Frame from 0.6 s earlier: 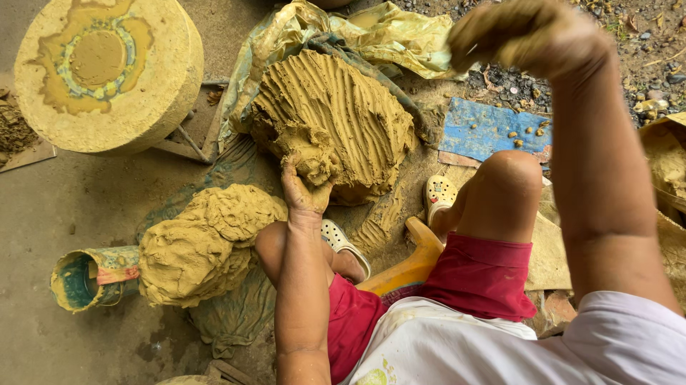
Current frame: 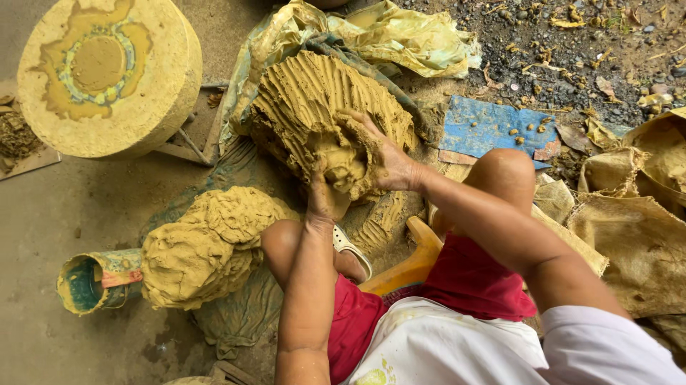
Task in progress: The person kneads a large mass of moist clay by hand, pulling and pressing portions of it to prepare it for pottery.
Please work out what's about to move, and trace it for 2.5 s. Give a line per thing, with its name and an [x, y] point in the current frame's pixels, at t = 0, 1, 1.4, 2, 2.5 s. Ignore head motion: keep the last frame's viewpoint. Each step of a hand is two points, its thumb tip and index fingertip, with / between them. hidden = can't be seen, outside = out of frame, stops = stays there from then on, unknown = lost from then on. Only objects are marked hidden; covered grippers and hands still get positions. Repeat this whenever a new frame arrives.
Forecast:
small lump of ochre clay: [345, 164] [335, 160] [347, 140] [336, 157] [341, 153]
left hand: [317, 163]/[338, 142] [310, 153]/[309, 139] [304, 168]/[294, 134] [337, 160]/[327, 148] [310, 160]/[308, 148]
right hand: [363, 192]/[340, 111] [344, 182]/[339, 127] [352, 136]/[351, 109] [344, 154]/[343, 146] [339, 173]/[342, 122]

